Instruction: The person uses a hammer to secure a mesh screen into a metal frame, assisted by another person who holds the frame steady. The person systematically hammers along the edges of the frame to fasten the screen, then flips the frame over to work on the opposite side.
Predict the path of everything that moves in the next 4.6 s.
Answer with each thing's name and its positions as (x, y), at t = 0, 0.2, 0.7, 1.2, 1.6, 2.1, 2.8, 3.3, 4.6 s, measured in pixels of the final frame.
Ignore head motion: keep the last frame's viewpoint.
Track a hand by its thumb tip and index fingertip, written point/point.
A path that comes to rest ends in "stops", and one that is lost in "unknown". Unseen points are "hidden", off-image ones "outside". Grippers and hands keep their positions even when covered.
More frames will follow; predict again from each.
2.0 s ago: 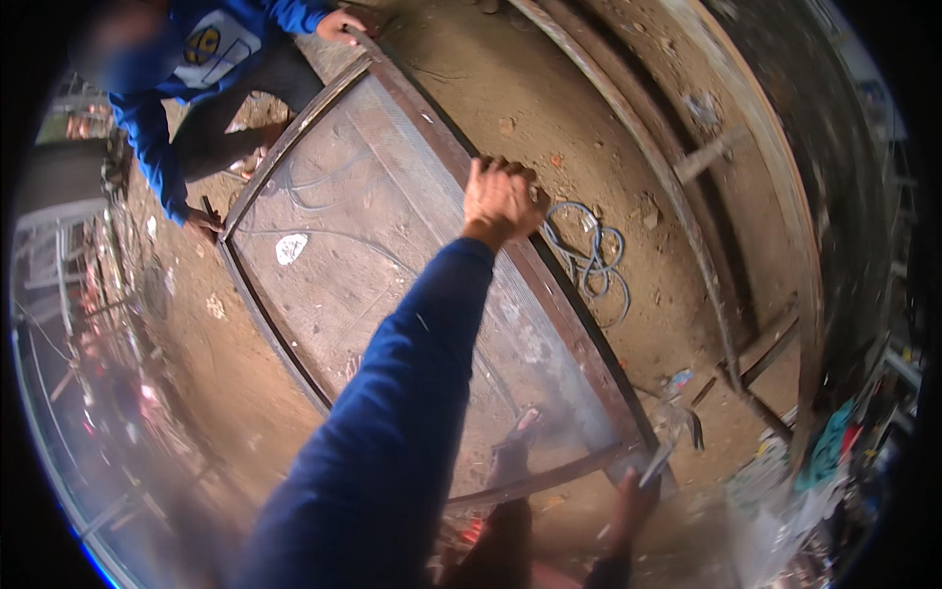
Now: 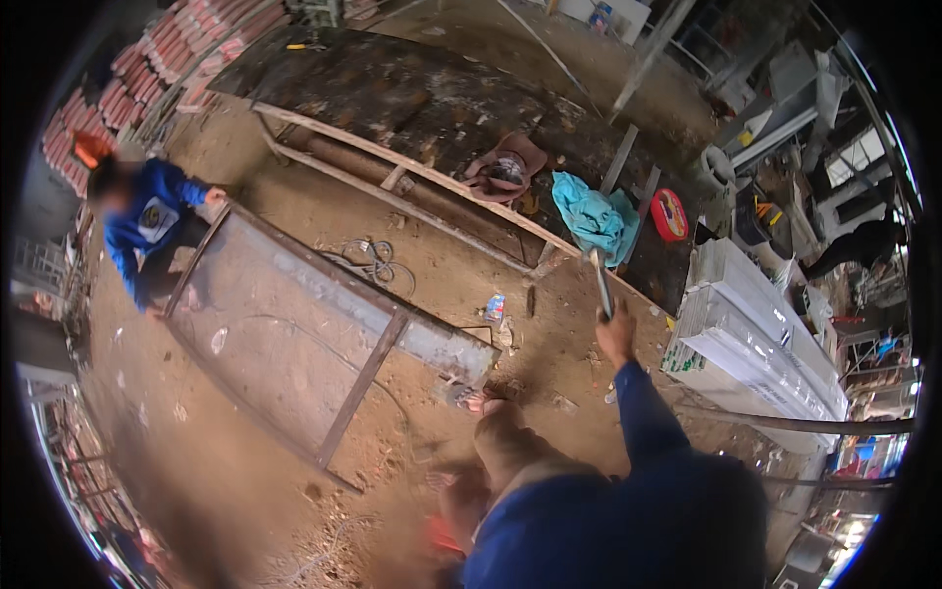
metal-framed mesh screen: (287, 336) (287, 336) (287, 336) (287, 336) (250, 298) (240, 283) (268, 264) (251, 340) (218, 429)
hammer: (602, 284) (602, 190) (591, 187) (603, 210) (603, 210) (603, 210) hidden hidden hidden
left hand: (389, 491)/(395, 494) (401, 487)/(406, 487) (420, 539)/(424, 537) (414, 540)/(411, 535) (467, 569)/(470, 565) (409, 549)/(416, 546) (284, 448)/(308, 451) (236, 501)/(254, 508) (227, 545)/(236, 547)
right hand: (598, 307)/(608, 304) (600, 214)/(605, 213) (595, 215)/(599, 201) (531, 332)/(532, 307) (316, 481)/(321, 428) (259, 401)/(271, 332) (275, 337)/(291, 324) (317, 403)/(334, 411) (262, 466)/(271, 463)

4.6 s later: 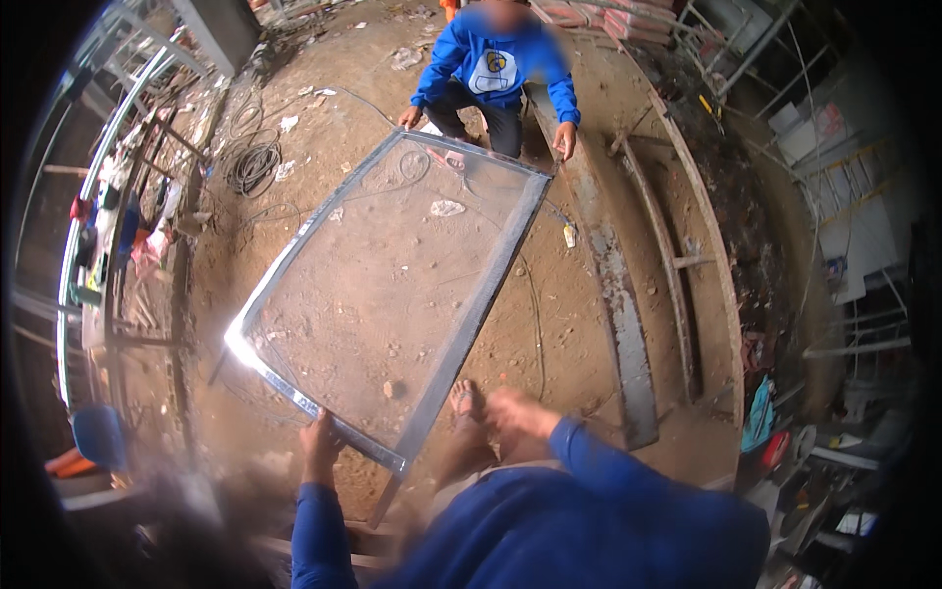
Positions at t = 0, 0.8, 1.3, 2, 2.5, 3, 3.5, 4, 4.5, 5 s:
metal-framed mesh screen: (390, 287) (325, 256) (323, 244) (384, 250) (469, 348) (544, 346) (584, 298) (593, 280) (597, 286) (592, 275)
left hand: (323, 407)/(330, 416) (194, 314)/(204, 323) (175, 276)/(185, 287) (195, 238)/(192, 255) (327, 226)/(311, 240) (465, 189)/(445, 198) (545, 156)/(527, 159) (572, 149)/(561, 155) (581, 159)/(573, 159) (579, 148)/(564, 151)
right hand: (489, 399)/(485, 396) (447, 223)/(447, 240) (408, 220)/(413, 232) (454, 312)/(460, 320) (526, 496)/(519, 498) (559, 498)/(554, 499) (597, 387)/(589, 391) (603, 334)/(602, 336) (606, 327)/(603, 331) (585, 319)/(582, 323)

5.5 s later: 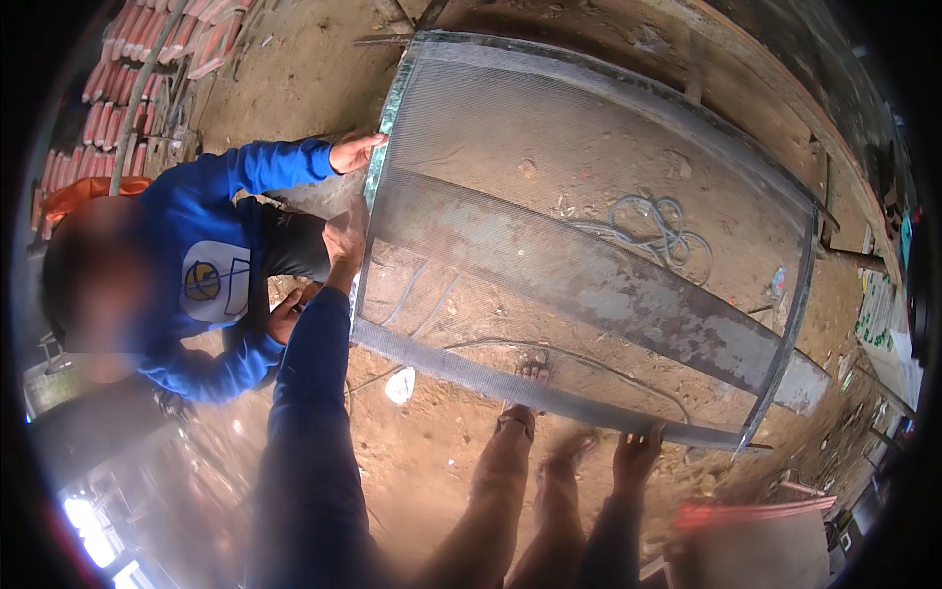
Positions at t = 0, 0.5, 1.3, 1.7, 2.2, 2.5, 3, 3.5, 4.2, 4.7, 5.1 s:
metal-framed mesh screen: (586, 236) (593, 235) (608, 251) (596, 237) (606, 251) (626, 246) (659, 259) (645, 230) (657, 245) (674, 258) (684, 266)
left hand: (357, 195)/(361, 224) (366, 207)/(363, 228) (418, 373)/(441, 376) (469, 356)/(475, 358) (455, 350)/(461, 346) (466, 355)/(474, 352) (475, 356)/(488, 347) (516, 336)/(523, 323) (486, 322)/(499, 309) (717, 410)/(736, 362) (715, 392)/(734, 360)
right hand: (661, 424)/(659, 416) (661, 423)/(658, 417) (652, 419)/(650, 415) (651, 420)/(641, 413) (767, 431)/(766, 430) (796, 343)/(797, 343) (820, 271)/(802, 290) (819, 205)/(811, 212) (796, 199)/(799, 201) (796, 207)/(795, 210) (797, 209)/(785, 209)

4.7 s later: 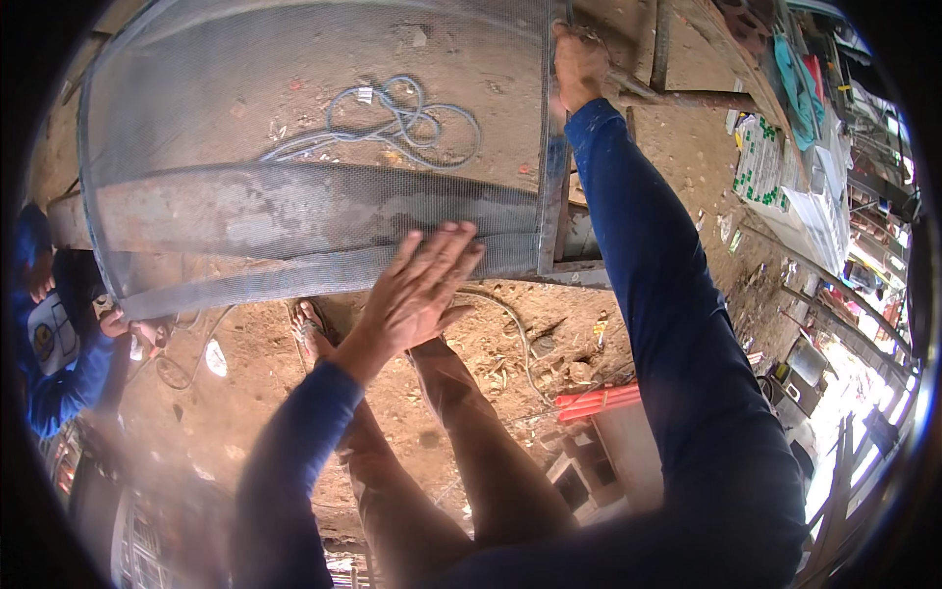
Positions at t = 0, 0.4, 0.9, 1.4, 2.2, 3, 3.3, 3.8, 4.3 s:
metal-framed mesh screen: (324, 140) (345, 143) (348, 155) (358, 134) (328, 179) (386, 205) (373, 211) (332, 197) (357, 196)
left hand: (464, 311)/(464, 243) (459, 287)/(473, 240) (456, 278)/(473, 238) (465, 281)/(473, 231) (527, 277)/(519, 225) (522, 265)/(519, 226) (522, 264)/(521, 224) (523, 266)/(521, 226) (528, 269)/(519, 222)
right hand: (552, 25)/(562, 34) (559, 29)/(548, 36) (581, 235)/(584, 222) (559, 256)/(568, 246) (564, 252)/(566, 243) (553, 263)/(566, 245) (533, 279)/(533, 259) (532, 273)/(527, 256) (549, 275)/(544, 258)

